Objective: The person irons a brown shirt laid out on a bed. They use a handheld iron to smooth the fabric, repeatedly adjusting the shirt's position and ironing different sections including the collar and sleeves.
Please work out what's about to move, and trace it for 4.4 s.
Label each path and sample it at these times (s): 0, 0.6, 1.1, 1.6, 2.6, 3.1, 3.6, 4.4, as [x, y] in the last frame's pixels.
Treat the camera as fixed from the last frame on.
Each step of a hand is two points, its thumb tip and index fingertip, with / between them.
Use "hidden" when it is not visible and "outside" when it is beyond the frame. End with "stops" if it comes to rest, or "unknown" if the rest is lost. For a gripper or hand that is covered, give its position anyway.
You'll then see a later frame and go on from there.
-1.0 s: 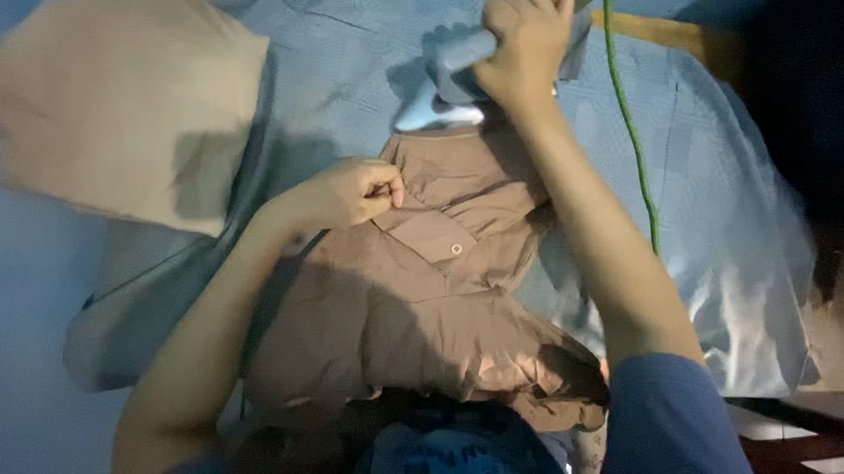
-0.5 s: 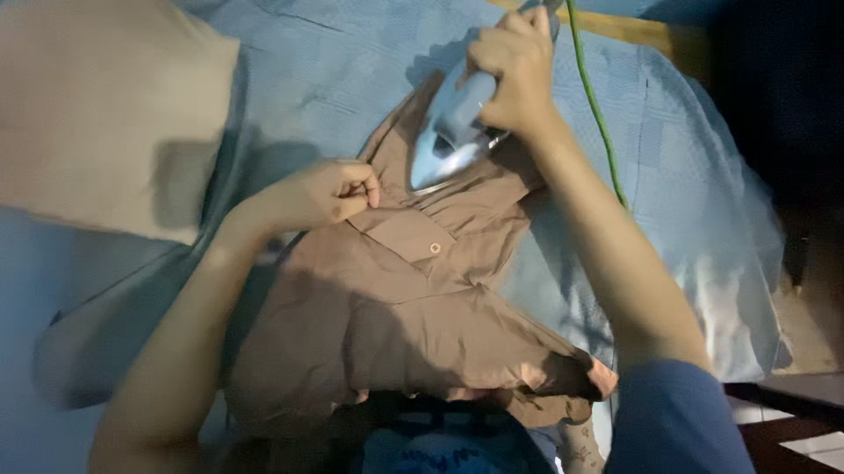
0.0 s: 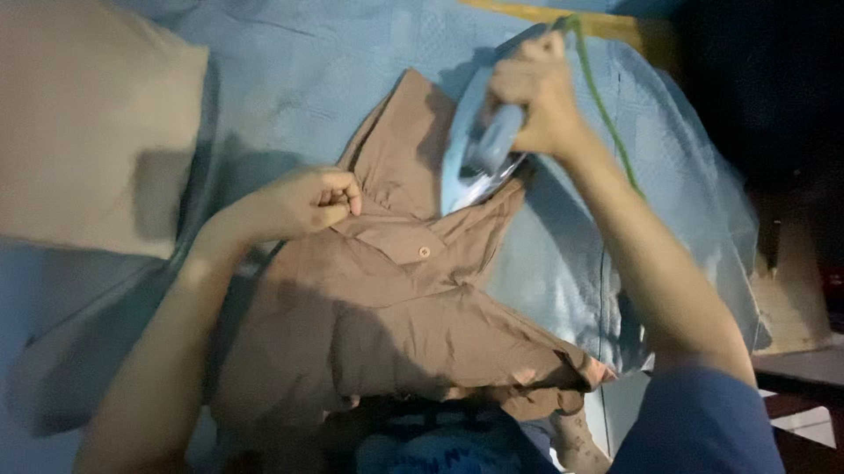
light blue clothes iron: [491, 129] [514, 133] [484, 132] [459, 99] [450, 121] [454, 119] [437, 77] [541, 56]
right hand: [485, 124]/[502, 110] [513, 126]/[532, 118] [481, 107]/[502, 97] [452, 62]/[468, 58] [450, 84]/[471, 77] [452, 94]/[467, 75] [440, 38]/[447, 32] [556, 6]/[565, 8]

